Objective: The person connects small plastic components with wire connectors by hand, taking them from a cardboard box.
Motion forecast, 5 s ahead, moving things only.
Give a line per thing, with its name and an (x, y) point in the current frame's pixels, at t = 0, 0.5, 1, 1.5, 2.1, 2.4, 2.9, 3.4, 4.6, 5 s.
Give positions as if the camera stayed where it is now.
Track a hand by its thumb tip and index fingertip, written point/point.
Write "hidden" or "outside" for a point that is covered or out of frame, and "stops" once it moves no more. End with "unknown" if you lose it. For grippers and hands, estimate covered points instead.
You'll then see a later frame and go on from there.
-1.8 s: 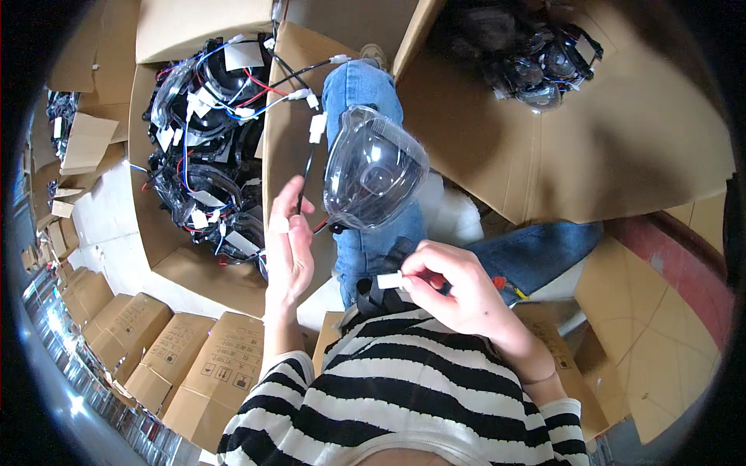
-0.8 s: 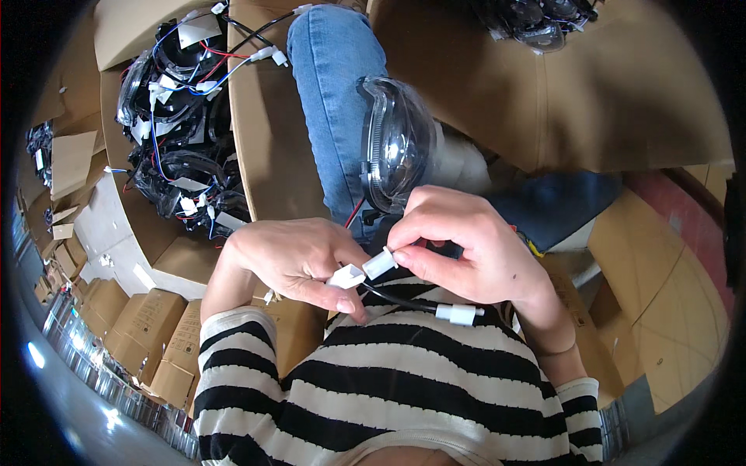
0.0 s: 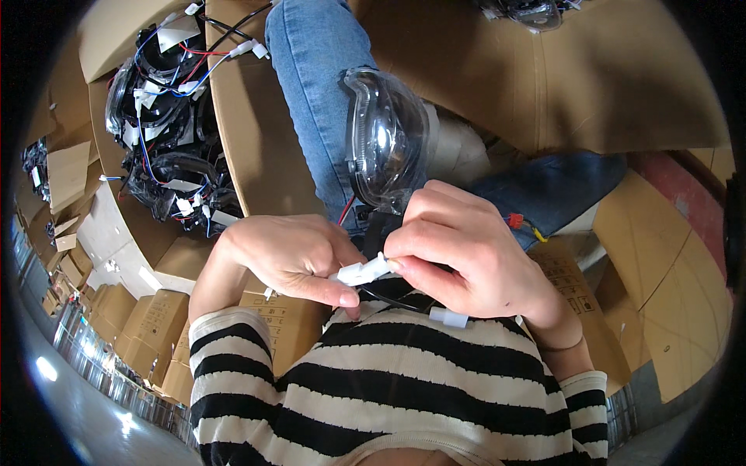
white test plug with leads: (377, 268) (381, 274) (578, 409) hidden hidden hidden (456, 252) (447, 261) (516, 221) (544, 175)
clear-lens lamp with wires: (388, 140) (396, 137) (400, 147) (417, 138) (415, 135) (412, 136) (419, 140) (419, 143) hidden hidden
left hand: (348, 309)/(334, 307) (364, 307)/(353, 308) (348, 262)/(361, 214) (350, 245)/(352, 227) (339, 225)/(335, 198) (327, 220)/(337, 212) (346, 218)/(353, 233) (357, 231)/(357, 245) (85, 121)/(75, 122) outside
right hand: (399, 263)/(398, 256) (406, 266)/(411, 263) (550, 403)/(546, 390) (640, 463)/outside (667, 431)/(641, 457) (656, 443)/outside (482, 257)/(487, 254) (463, 270)/(482, 264) (530, 230)/(526, 229) (558, 187)/(549, 188)

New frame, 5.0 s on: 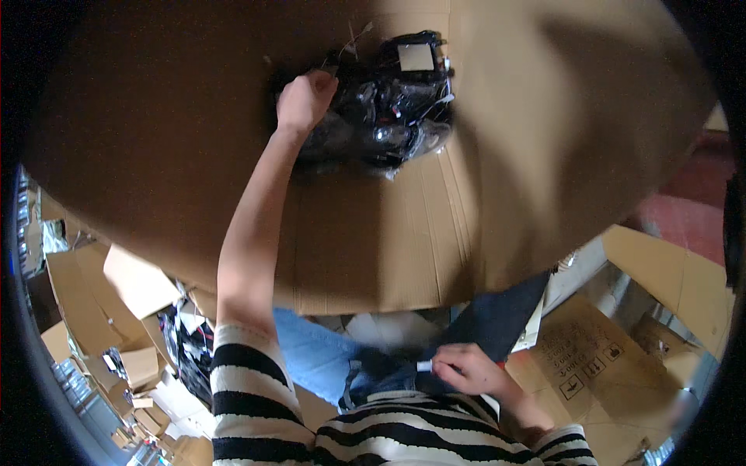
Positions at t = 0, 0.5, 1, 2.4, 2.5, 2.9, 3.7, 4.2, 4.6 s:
white test plug with leads: (424, 366) (434, 335) (427, 347) (345, 439) (330, 437) (308, 439) (317, 433) (330, 429) (330, 423)
clear-lens lamp with wires: hidden (292, 106) (310, 104) (305, 366) (302, 368) (297, 368) (302, 374) (307, 379) (310, 377)
left hand: (336, 82)/(327, 79) (317, 71)/(305, 64) (320, 112)/(321, 110) (271, 401)/(271, 378) (278, 403)/(274, 380) (315, 417)/(310, 393) (323, 432)/(329, 425) (314, 439)/(328, 438) (319, 433)/(334, 430)
right hand: (437, 371)/(435, 369) (445, 340)/(442, 340) (437, 352)/(436, 351) (355, 441)/(360, 443) (338, 437)/(343, 437) (320, 438)/(311, 435) (326, 430)/(319, 430) (342, 429)/(340, 428) (340, 427)/(343, 425)

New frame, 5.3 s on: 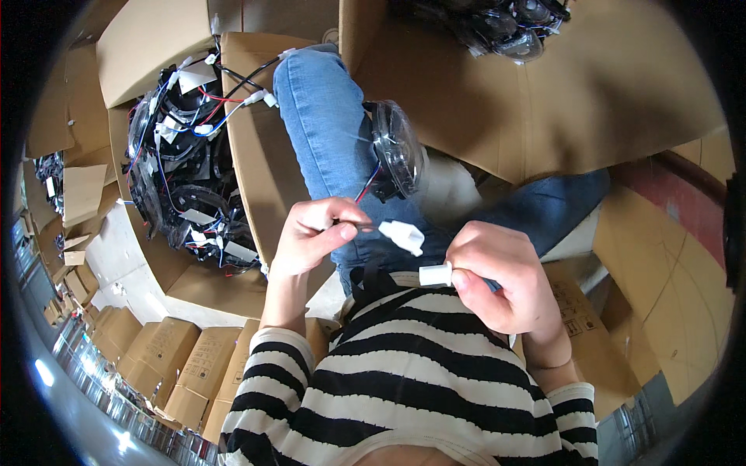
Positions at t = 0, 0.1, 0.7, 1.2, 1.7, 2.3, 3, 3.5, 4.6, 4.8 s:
white test plug with leads: (435, 275) (448, 271) (456, 266) (533, 263) (512, 255) (526, 212) (527, 181) (533, 180) (529, 239) (510, 296)
clear-lens lamp with wires: (394, 149) (398, 147) (405, 150) (370, 160) (115, 226) hidden hidden hidden hidden hidden
clear-lens lamp with wires: outside outside outside outside outside outside (457, 19) (448, 62) (457, 101) (426, 154)
left hand: (345, 229)/(352, 229) (354, 237)/(363, 233) (368, 246)/(373, 241) (168, 248)/(182, 223) (57, 259)/(59, 250) outside (478, 44)/(471, 38) (465, 40)/(443, 30) (438, 77)/(446, 69) (381, 185)/(402, 177)
right hand: (452, 275)/(456, 275) (463, 274)/(468, 269) (484, 269)/(491, 271) (543, 271)/(545, 276) (525, 262)/(527, 264) (538, 220)/(534, 224) (540, 186)/(535, 193) (546, 184)/(540, 194) (540, 246)/(540, 248) (520, 297)/(527, 299)

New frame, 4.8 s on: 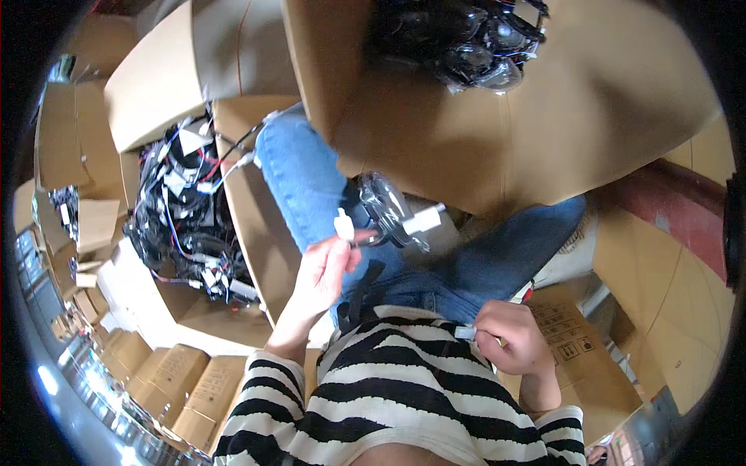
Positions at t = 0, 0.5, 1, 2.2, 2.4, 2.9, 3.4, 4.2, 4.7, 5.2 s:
white test plug with leads: (465, 333) (361, 335) (360, 316) (396, 322) (404, 322) (464, 315) (474, 280) (489, 228) (491, 224) (492, 246)
clear-lens lamp with wires: (388, 210) (373, 228) (375, 226) (367, 225) (369, 222) (142, 254) (194, 276) stops
clear-lens lamp with wires: hidden hidden hidden hidden hidden hidden (410, 44) (410, 44) (399, 59) (460, 59)
left hand: (344, 243)/(364, 234) (340, 308)/(346, 289) (336, 304)/(345, 288) (337, 317)/(343, 310) (345, 323)/(350, 311) (67, 376)/(63, 367) (280, 126)/(281, 112) (389, 52)/(368, 54) (377, 55)/(365, 48) (407, 86)/(410, 83)
right hand: (474, 335)/(482, 336) (375, 339)/(381, 345) (378, 321)/(385, 322) (414, 326)/(421, 334) (422, 320)/(428, 326) (475, 320)/(472, 329) (486, 284)/(483, 294) (500, 227)/(495, 243) (503, 224)/(497, 238) (505, 246)/(499, 262)

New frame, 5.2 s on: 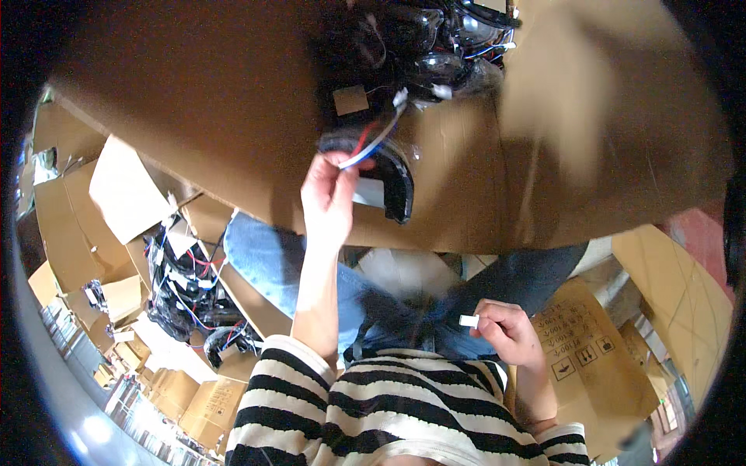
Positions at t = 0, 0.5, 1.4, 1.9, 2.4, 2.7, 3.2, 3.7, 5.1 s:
white test plug with leads: (469, 320) (439, 396) (316, 381) (310, 377) (312, 392) (310, 391) (330, 385) (350, 401) (384, 390)
clear-lens lamp with wires: (373, 175) (337, 372) (284, 393) (272, 381) (289, 369) (294, 364) (301, 363) stops
left hand: (352, 165)/(354, 161) (323, 346)/(305, 325) (258, 371)/(263, 367) (263, 368)/(265, 361) (284, 383)/(287, 382) (286, 377)/(290, 378) (283, 368)/(288, 359) (280, 376)/(285, 373) (221, 439)/(217, 431)
right hand: (481, 322)/(477, 334) (451, 399)/(456, 400) (325, 384)/(329, 380) (317, 379)/(325, 381) (316, 392)/(323, 392) (320, 393)/(324, 394) (341, 388)/(347, 391) (358, 405)/(361, 407) (390, 395)/(397, 396)

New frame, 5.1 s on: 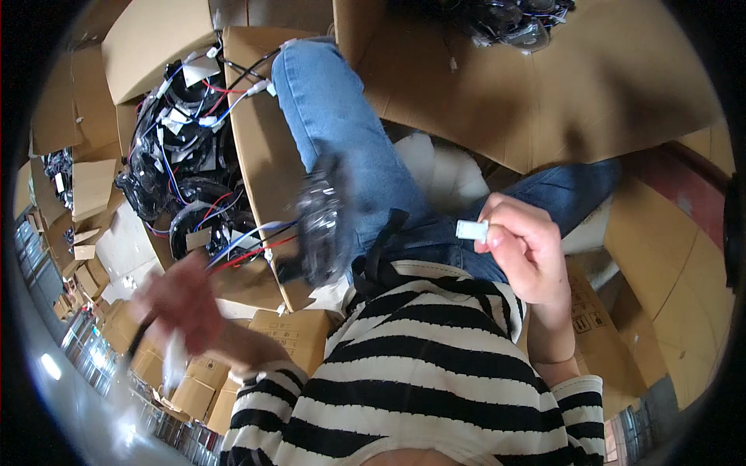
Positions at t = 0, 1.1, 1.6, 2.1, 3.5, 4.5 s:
white test plug with leads: (472, 231) (525, 192) (519, 178) (524, 169) (455, 312) (468, 252)
clear-lens lamp with wires: (323, 219) (151, 206) stops
clear-lens lamp with wires: hidden (420, 5) (420, 5) (419, 5) (457, 194) (454, 216)
left hand: (163, 321)/(161, 303) (447, 56)/(457, 49) (453, 62)/(465, 56) (469, 65)/(464, 66) (411, 314)/(411, 308) (398, 332)/(389, 336)
right hand: (484, 235)/(485, 244) (538, 196)/(534, 209) (532, 181)/(528, 191) (537, 173)/(531, 185) (469, 314)/(478, 312) (479, 260)/(484, 264)

